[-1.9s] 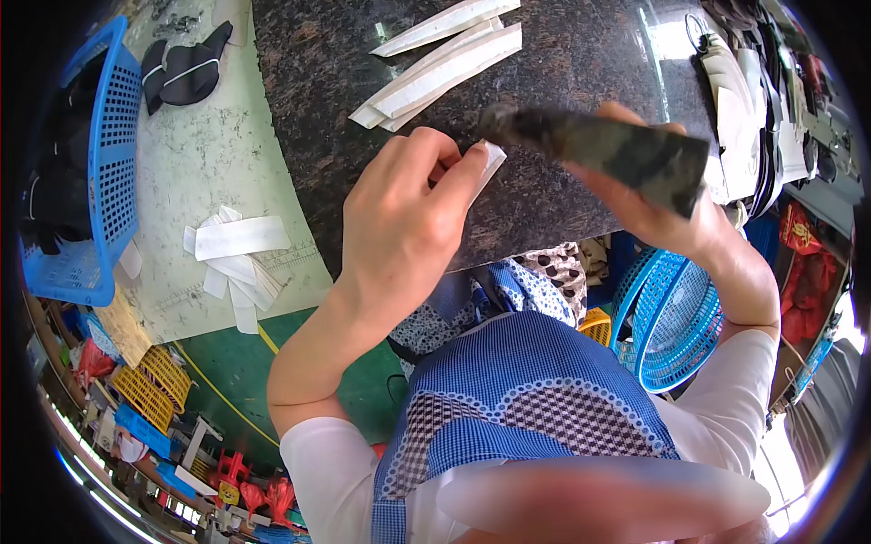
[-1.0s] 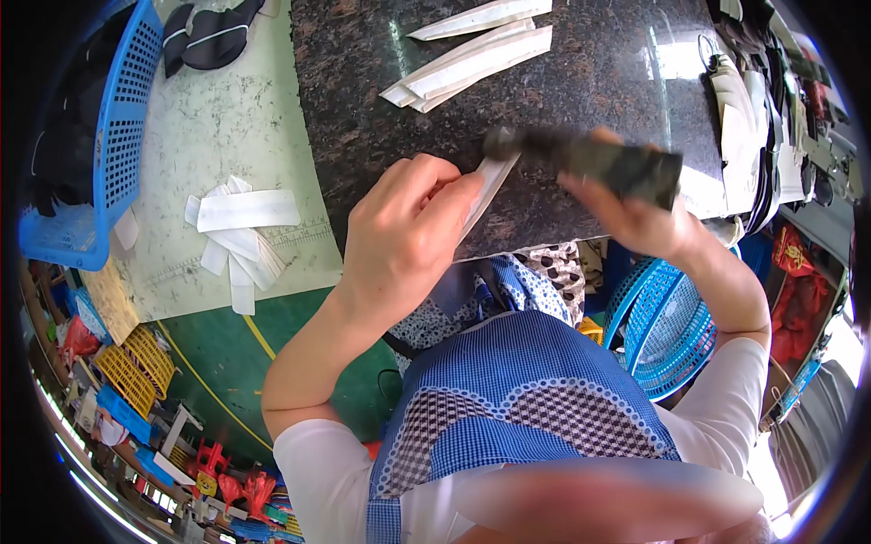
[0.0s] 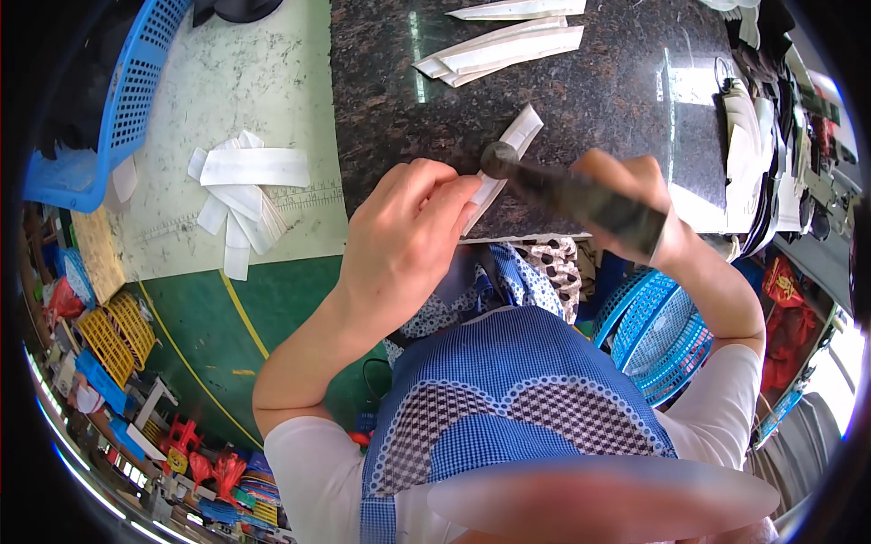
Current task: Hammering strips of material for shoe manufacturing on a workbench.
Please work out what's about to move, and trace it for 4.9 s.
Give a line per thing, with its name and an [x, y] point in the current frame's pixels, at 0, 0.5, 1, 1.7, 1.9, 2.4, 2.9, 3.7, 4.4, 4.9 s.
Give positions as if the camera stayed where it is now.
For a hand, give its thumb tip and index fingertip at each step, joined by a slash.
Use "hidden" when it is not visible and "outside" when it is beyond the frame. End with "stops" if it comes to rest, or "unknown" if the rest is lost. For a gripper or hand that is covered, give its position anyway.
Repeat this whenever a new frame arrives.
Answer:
hammer with wooden handle: [582, 199] [578, 191] [561, 207] [548, 206] [546, 214] [528, 240] [630, 86] [700, 109] [703, 101] [695, 94]
white fabric strip: [495, 174] [495, 167] [496, 159] [491, 158] [489, 157] [485, 159] [488, 157] [518, 36] [484, 17] [484, 17]
tied bundle of black fabric pieces: [238, 7] [238, 7] [238, 7] [238, 7] [238, 7] [238, 7] [238, 7] [238, 7] [238, 7] outside
left hand: [466, 208]/[476, 185] [462, 208]/[464, 201] [454, 216]/[454, 203] [448, 218]/[444, 218] [446, 223]/[444, 221] [454, 229]/[448, 230] [480, 214]/[476, 200] [501, 69]/[495, 28] [174, 156]/[178, 141] [277, 5]/outside
right hand: [567, 210]/[577, 187] [562, 205]/[573, 189] [551, 216]/[560, 193] [544, 216]/[548, 198] [538, 214]/[543, 196] [529, 229]/[533, 209] [593, 128]/[599, 146] [681, 119]/[664, 129] [684, 113]/[673, 119] [673, 110]/[663, 108]

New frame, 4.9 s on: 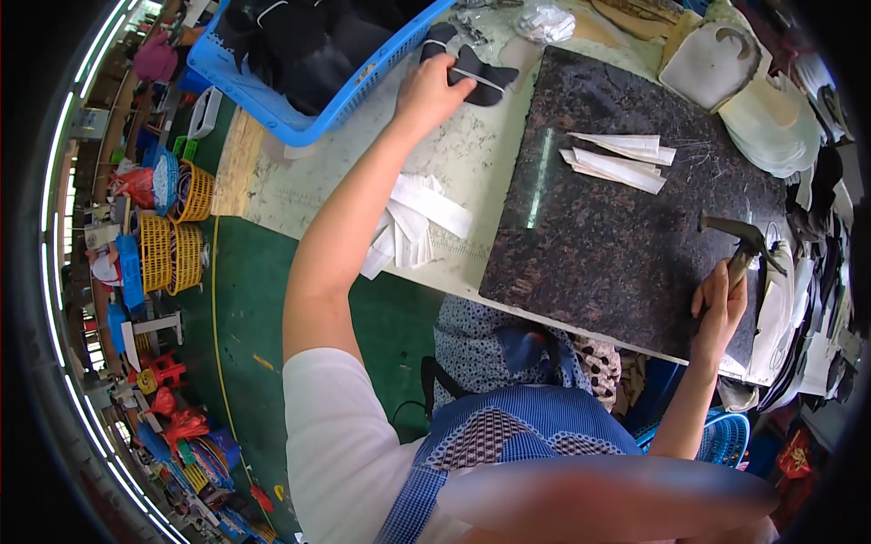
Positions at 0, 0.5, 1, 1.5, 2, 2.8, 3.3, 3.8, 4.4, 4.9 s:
hammer with wooden handle: [744, 252] [739, 249] [736, 242] [737, 243] [741, 243] [720, 278] [672, 288] [687, 274] [680, 273] [672, 291]
white fabric strip: [433, 205] [433, 205] [433, 205] [433, 205] [439, 202] [612, 260] [606, 269] [615, 268] [611, 266] [599, 270]
tied bundle of black fabric pieces: [470, 71] [462, 75] [489, 94] hidden hidden hidden hidden hidden hidden hidden
left hand: [476, 86]/[459, 67] [456, 76]/[439, 72] [491, 95]/[476, 80] [262, 77]/[252, 59] [424, 204]/[434, 182] [606, 257]/[615, 241] [598, 264]/[608, 247] [589, 269]/[615, 257] [584, 268]/[602, 258] [578, 274]/[593, 260]
right hand: [725, 264]/[719, 262] [721, 263]/[715, 263] [715, 258]/[712, 259] [717, 259]/[714, 259] [719, 255]/[715, 258] [692, 301]/[695, 296] [657, 309]/[665, 284] [668, 293]/[676, 270] [658, 295]/[663, 281] [654, 308]/[658, 290]

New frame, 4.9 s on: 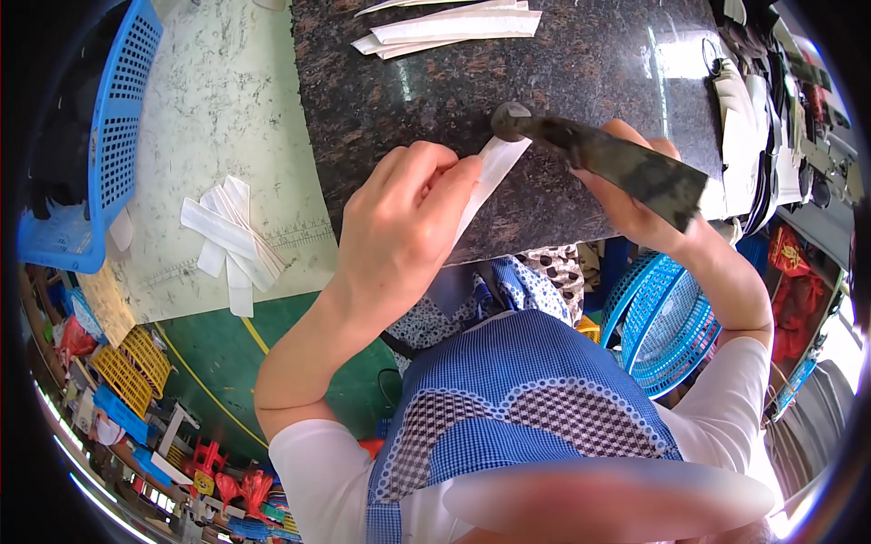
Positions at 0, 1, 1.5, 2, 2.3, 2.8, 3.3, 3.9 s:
hammer with wooden handle: [606, 158] [562, 209] [557, 225] [556, 226] [557, 216] [548, 232] [518, 254] [665, 144]
left hand: [463, 187]/[474, 163] [450, 215]/[454, 201] [441, 229]/[446, 205] [437, 237]/[435, 215] [445, 239]/[450, 222] [442, 242]/[436, 233] [442, 246]/[433, 256] [450, 237]/[449, 213]
right hand: [587, 185]/[585, 163] [553, 218]/[560, 189] [548, 220]/[556, 190] [546, 228]/[552, 202] [542, 228]/[549, 200] [532, 238]/[544, 214] [523, 242]/[530, 222] [634, 176]/[628, 179]

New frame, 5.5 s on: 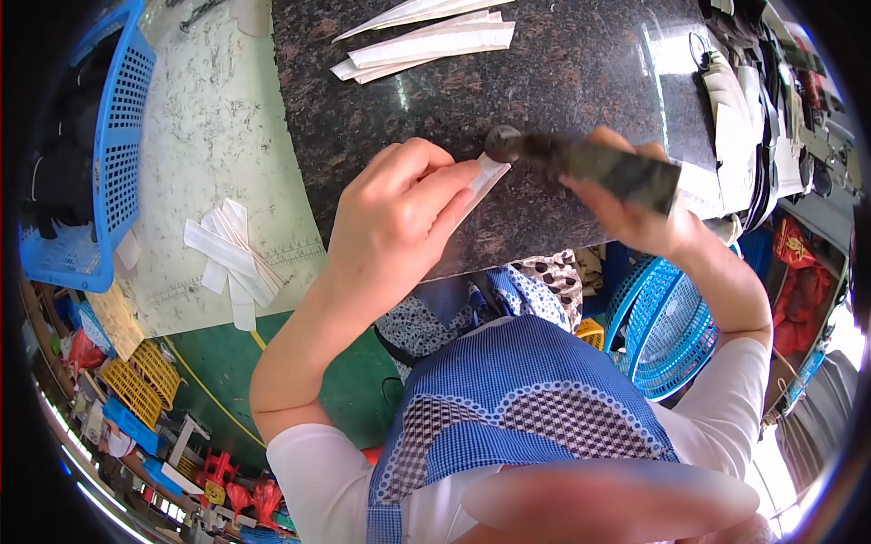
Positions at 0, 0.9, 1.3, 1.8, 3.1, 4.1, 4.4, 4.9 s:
hammer with wooden handle: [588, 160] [553, 231] [546, 238] [553, 217] [507, 243] [493, 284] [498, 281] [564, 147]
white fabric strip: [482, 186] [468, 204] [458, 214] [464, 200] [449, 188] [436, 193] [441, 190] [424, 187]
left hand: [467, 191]/[480, 167] [447, 224]/[451, 206] [436, 238]/[436, 226] [437, 237]/[438, 220] [435, 258]/[427, 252] [434, 263]/[425, 270] [469, 276]/[460, 261] [456, 281]/[451, 262]
right hand: [574, 189]/[577, 162] [558, 209]/[561, 189] [538, 231]/[549, 209] [545, 219]/[545, 196] [517, 241]/[518, 218] [507, 256]/[506, 236] [503, 259]/[503, 238] [545, 192]/[545, 176]

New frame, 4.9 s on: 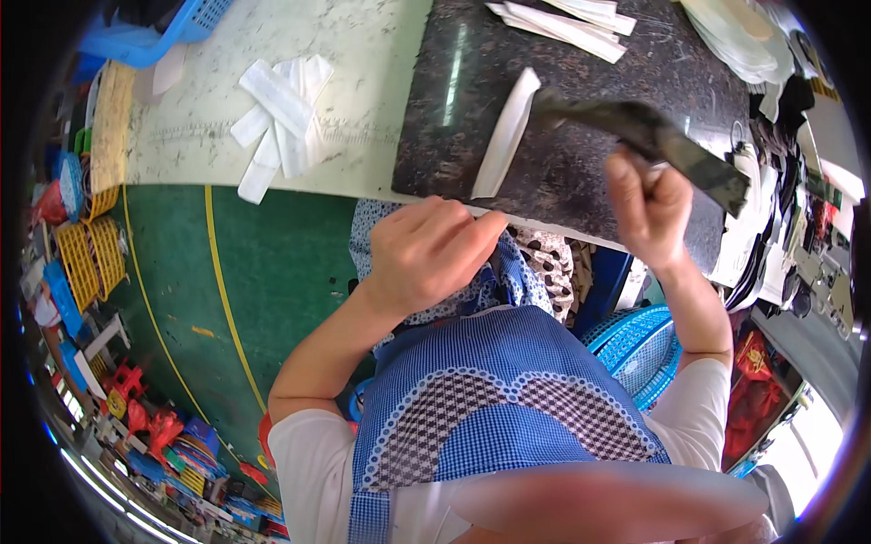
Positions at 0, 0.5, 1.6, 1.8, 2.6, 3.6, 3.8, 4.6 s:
hammer with wooden handle: [642, 139] [647, 165] [651, 175] stops
white fabric strip: [506, 133] [500, 177] [594, 259] [592, 284] [590, 293] outside outside outside
blue-handled scissors: hidden hidden [630, 345] [592, 334] [584, 323] [685, 313] [683, 319] [687, 310]
left hand: [493, 232]/[504, 205] [464, 198]/[477, 185] [623, 240]/[613, 250] [619, 266]/[612, 274] [615, 277]/[605, 282] outside outside outside
right hand: [600, 182]/[605, 169] [626, 194]/[653, 177] [617, 349]/[623, 334] [590, 360]/[570, 335] [578, 343]/[557, 344] [683, 323]/[692, 322] [680, 332]/[690, 332] [683, 306]/[688, 300]

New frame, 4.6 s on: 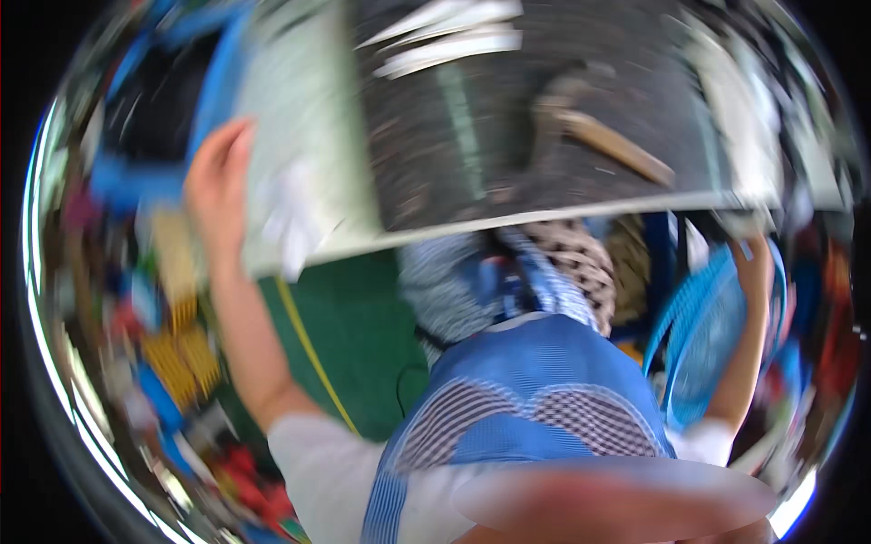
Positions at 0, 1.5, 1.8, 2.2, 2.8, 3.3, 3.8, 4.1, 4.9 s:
hammer with wooden handle: [592, 133] [607, 138] [595, 146] [594, 148] [599, 153] [580, 191] [568, 181] [561, 195] [529, 189]
white fabric strip: [290, 207] [512, 162] [509, 171] [526, 163] [515, 166] [502, 177] [499, 179] [498, 175] [490, 172]
left hand: [242, 137]/[245, 125] [511, 164]/[511, 137] [506, 164]/[512, 147] [501, 177]/[515, 161] [494, 176]/[507, 153] [484, 201]/[492, 173] [477, 220]/[476, 197] [471, 229]/[466, 211] [474, 227]/[453, 233]
right hand: [739, 246]/[742, 237] [614, 181]/[618, 164] [599, 187]/[596, 161] [605, 173]/[608, 155] [594, 186]/[593, 161] [584, 197]/[588, 178] [567, 206]/[574, 189] [558, 210]/[565, 192] [538, 207]/[547, 191]

